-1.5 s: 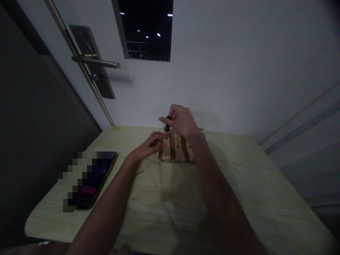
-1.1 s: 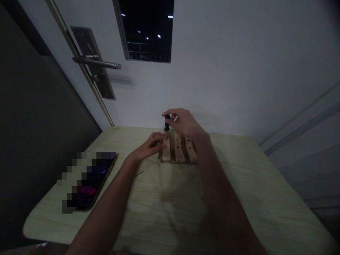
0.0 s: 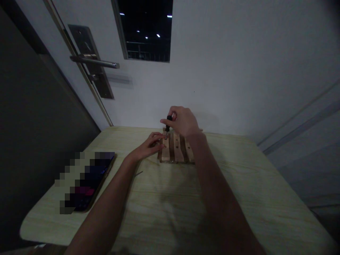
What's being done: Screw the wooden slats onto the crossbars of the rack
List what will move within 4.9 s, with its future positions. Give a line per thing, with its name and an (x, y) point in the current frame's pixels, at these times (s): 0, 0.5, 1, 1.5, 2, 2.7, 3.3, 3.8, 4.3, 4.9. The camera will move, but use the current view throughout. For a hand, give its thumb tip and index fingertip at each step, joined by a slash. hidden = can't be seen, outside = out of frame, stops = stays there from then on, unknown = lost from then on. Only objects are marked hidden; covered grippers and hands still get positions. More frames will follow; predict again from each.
right hand: (162, 121)/(169, 120) (170, 119)/(163, 116) (167, 120)/(171, 120) (162, 120)/(159, 121) (168, 119)/(161, 117) (167, 119)/(161, 118) (168, 119)/(162, 119) (164, 121)/(165, 120) (164, 120)/(163, 122) (164, 120)/(162, 119)

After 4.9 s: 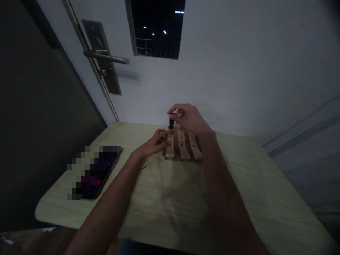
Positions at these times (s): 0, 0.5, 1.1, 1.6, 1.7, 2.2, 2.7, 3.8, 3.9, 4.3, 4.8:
left hand: (170, 143)/(174, 134) (172, 134)/(171, 129) (177, 123)/(174, 119) (178, 123)/(175, 115) (176, 122)/(173, 116) (175, 122)/(174, 115) (178, 122)/(176, 112) (179, 126)/(177, 116) (177, 125)/(176, 116) (175, 125)/(175, 116) (178, 127)/(177, 115)
right hand: (170, 116)/(168, 115) (166, 119)/(176, 118) (167, 118)/(177, 119) (209, 130)/(214, 121) (207, 135)/(210, 128) (203, 140)/(202, 133) stops

